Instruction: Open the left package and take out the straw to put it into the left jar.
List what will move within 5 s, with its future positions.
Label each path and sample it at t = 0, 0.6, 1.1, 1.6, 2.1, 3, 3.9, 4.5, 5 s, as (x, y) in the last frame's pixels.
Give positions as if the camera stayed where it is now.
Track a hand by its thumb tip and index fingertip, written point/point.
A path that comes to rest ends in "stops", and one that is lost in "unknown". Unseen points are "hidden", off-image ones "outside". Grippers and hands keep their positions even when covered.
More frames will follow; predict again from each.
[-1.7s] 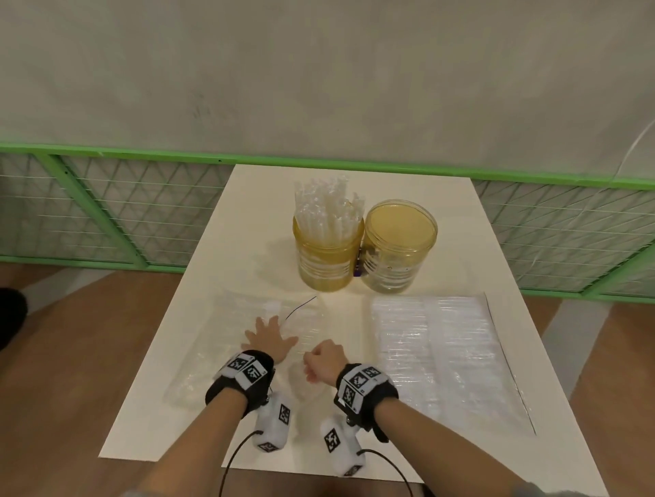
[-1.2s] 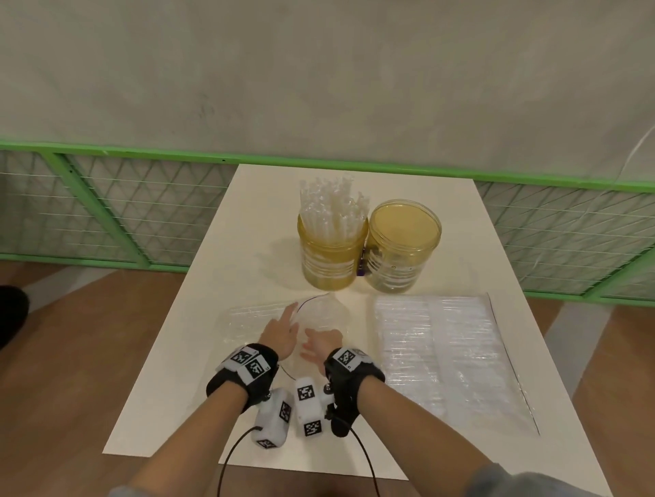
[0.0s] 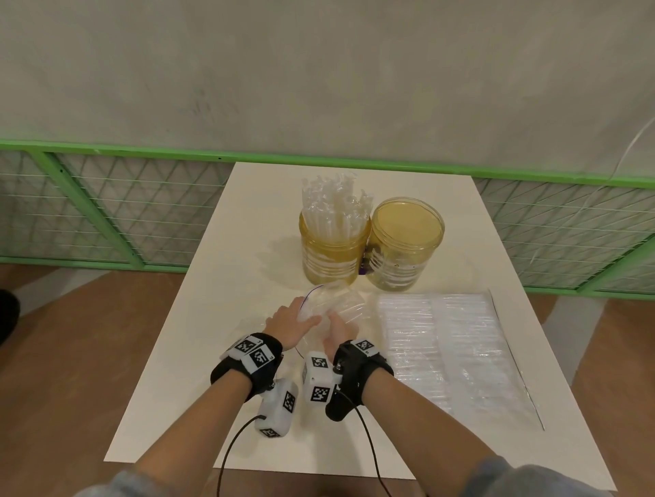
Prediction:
clear zip bag: (292, 326) (294, 327) (296, 329) (282, 341) (307, 347) stops
thick bundle of clear straws: (327, 313) (340, 315) (340, 317) (380, 273) (376, 255) (361, 254) (433, 175) (393, 167) (414, 170)
left hand: (320, 317)/(306, 309) (310, 322)/(289, 306) (322, 318)/(299, 322) (308, 309)/(288, 294) (319, 267)/(352, 291) (342, 285)/(355, 291) (336, 232)/(309, 209) (351, 227)/(328, 201) (337, 216)/(328, 205)
right hand: (326, 311)/(332, 320) (351, 297)/(351, 311) (336, 309)/(337, 312) (376, 239)/(390, 232) (364, 227)/(386, 216) (335, 255)/(348, 241) (406, 167)/(414, 168) (375, 156)/(384, 160) (396, 164)/(400, 166)

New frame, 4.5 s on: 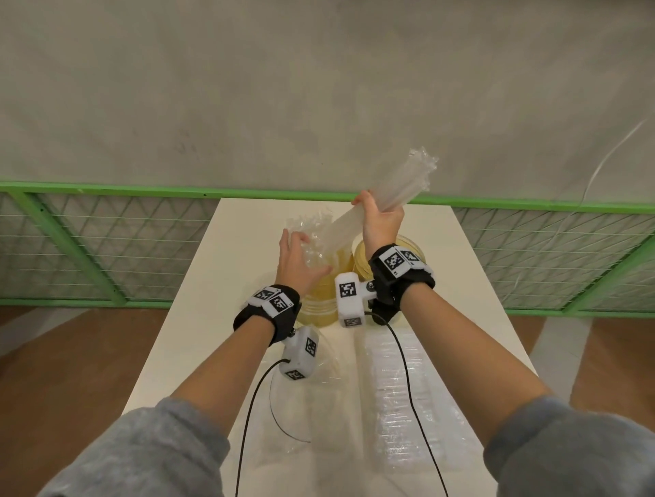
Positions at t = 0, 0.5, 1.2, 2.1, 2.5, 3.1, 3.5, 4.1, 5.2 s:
clear zip bag: (292, 400) (292, 400) (292, 400) (292, 400) (292, 400) (292, 400) (292, 400) (257, 391) (266, 380)
thick bundle of clear straws: (370, 207) (391, 211) (388, 203) (324, 239) (328, 243) (325, 255) hidden hidden hidden
left hand: (333, 266)/(310, 240) (319, 255)/(310, 243) (310, 257)/(314, 247) (318, 257)/(312, 231) (341, 218)/(338, 206) (299, 226)/(283, 225) (330, 247)/(296, 222) (271, 370)/(266, 333) (265, 365)/(272, 365)
right hand: (353, 198)/(362, 200) (373, 206)/(377, 206) (367, 199)/(371, 201) (310, 242)/(327, 233) (313, 255)/(336, 229) (339, 223)/(348, 220) (332, 235)/(341, 223) (313, 367)/(306, 377) (285, 362)/(290, 356)

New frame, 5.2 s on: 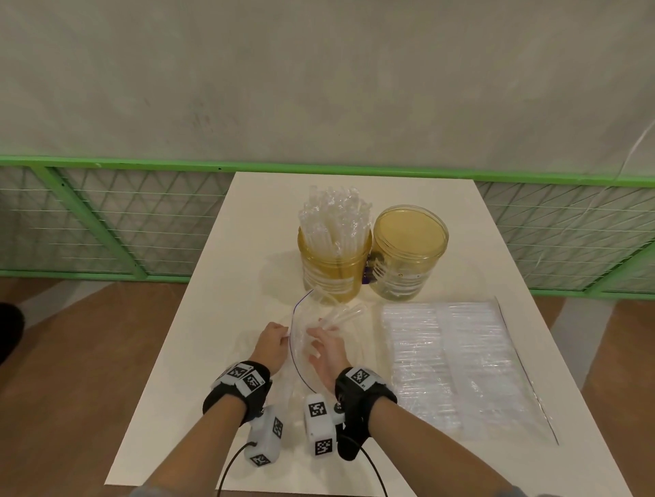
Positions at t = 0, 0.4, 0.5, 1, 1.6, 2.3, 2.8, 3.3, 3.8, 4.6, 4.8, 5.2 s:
clear zip bag: (287, 348) (291, 347) (287, 347) (266, 367) (285, 366) stops
thin bundle of clear straws: (325, 326) (333, 324) (341, 328) (357, 316) (406, 270) (400, 210) (393, 173) (374, 157) (349, 209) (350, 221) hidden hidden
left hand: (283, 336)/(290, 336) (287, 328)/(291, 325) (277, 329)/(281, 327) (321, 326)/(305, 305) (313, 285)/(322, 287) (326, 242)/(338, 250) (336, 221)/(327, 212) (325, 227)/(326, 225) (326, 229)/(325, 216) (322, 224)/(318, 198) (322, 224)/(319, 199) (305, 204)/(299, 184)
right hand: (304, 333)/(309, 327) (317, 322)/(323, 323) (331, 322)/(333, 325) (351, 310)/(343, 312) (408, 250)/(415, 249) (383, 190)/(388, 191) (390, 148)/(389, 158) (356, 142)/(362, 144) (326, 198)/(340, 208) (356, 171)/(376, 134) (342, 183)/(340, 164) (346, 190)/(345, 168)

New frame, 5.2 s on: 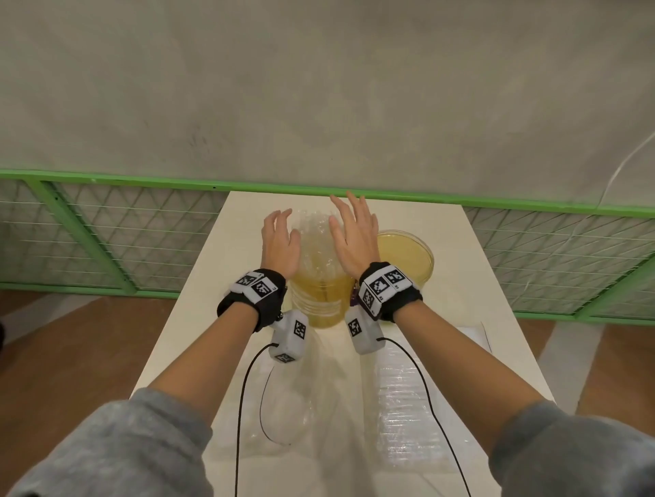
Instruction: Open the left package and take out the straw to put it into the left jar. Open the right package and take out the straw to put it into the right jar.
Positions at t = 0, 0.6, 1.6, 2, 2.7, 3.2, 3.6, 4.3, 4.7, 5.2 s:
clear zip bag: (262, 398) (262, 398) (250, 409) (261, 417) (254, 422) (275, 422) (291, 409) (278, 414) (248, 421) (244, 444)
left hand: (294, 228)/(289, 208) (306, 225)/(290, 210) (287, 378)/(272, 358) (291, 398)/(281, 346) (274, 414)/(245, 382) (220, 355)/(198, 334) (235, 328)/(229, 330) (225, 369)/(218, 360) (323, 341)/(333, 325) (358, 339)/(354, 336)
right hand: (333, 216)/(333, 195) (322, 219)/(324, 200) (305, 436)/(307, 437) (314, 432)/(331, 447) (334, 393)/(338, 409) (314, 352)/(315, 363) (342, 352)/(350, 351) (365, 328)/(369, 337) (354, 334)/(360, 332) (346, 349)/(340, 352)

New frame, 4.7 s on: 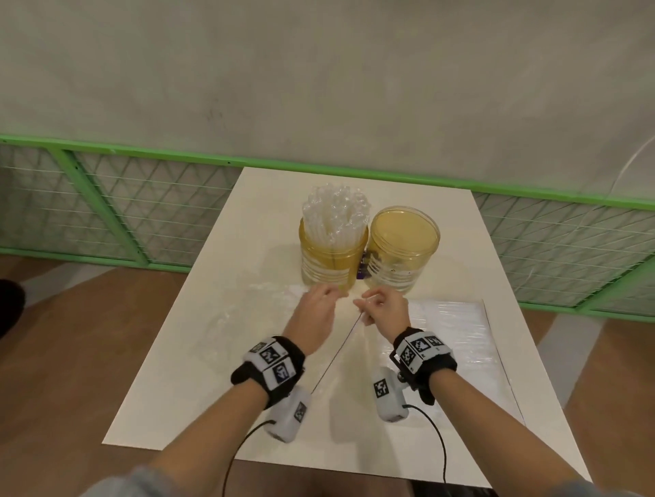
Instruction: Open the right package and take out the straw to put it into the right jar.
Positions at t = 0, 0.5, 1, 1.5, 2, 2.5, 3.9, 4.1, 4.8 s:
clear zip bag: (271, 338) (266, 356) (280, 366) (256, 370) (251, 351) stops
zip bag of white straws: (442, 361) (442, 361) (442, 361) (443, 361) (412, 359) (397, 352) (393, 351) (393, 351) (399, 349)
left hand: (331, 302)/(341, 289) (363, 303)/(360, 301) (353, 292)/(346, 288) (324, 352)/(313, 323) (341, 346)/(328, 325) (457, 362)/(444, 358) (445, 357)/(449, 358) (448, 349)/(450, 354) (443, 348)/(463, 358)
right hand: (360, 300)/(365, 298) (351, 313)/(346, 315) (347, 307)/(343, 308) (418, 318)/(418, 310) (461, 361)/(469, 367) (462, 354)/(456, 347) (452, 351)/(454, 348) (458, 349)/(456, 346) (476, 358)/(471, 352)

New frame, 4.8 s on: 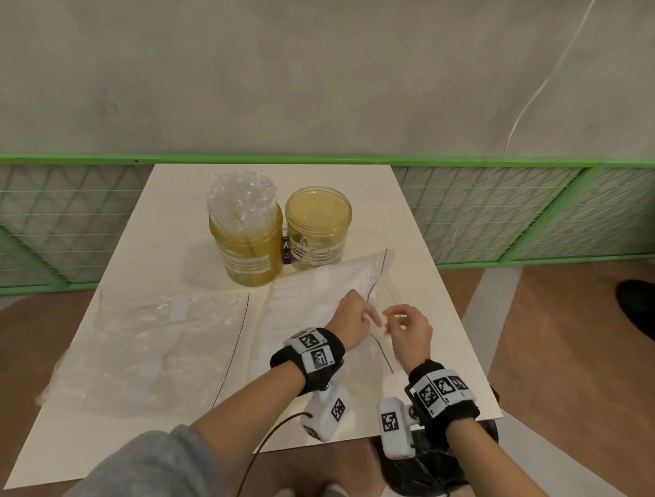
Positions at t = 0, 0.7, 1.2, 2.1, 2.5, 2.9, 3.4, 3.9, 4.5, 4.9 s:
zip bag of white straws: (317, 323) (333, 323) (334, 328) (336, 319) (334, 319) (333, 323) (336, 322) (330, 331) (324, 333) (321, 337)
bundle of white wrapped straws: hidden hidden hidden hidden hidden (353, 294) (352, 291) (373, 291) (377, 283) (383, 281)
left hand: (359, 315)/(378, 320) (345, 318)/(347, 273) (357, 319)/(370, 279) (356, 292)/(354, 267) (350, 341)/(334, 296) (354, 346)/(335, 303) (359, 350)/(346, 308) (334, 315)/(332, 296) (334, 306)/(331, 300) (326, 307)/(325, 304)
right hand: (392, 318)/(386, 313) (401, 343)/(407, 319) (384, 317)/(388, 300) (374, 318)/(370, 307) (364, 306)/(379, 293) (372, 303)/(379, 290) (375, 284)/(375, 288) (393, 269)/(403, 271) (373, 262)/(374, 272) (380, 261)/(379, 265)

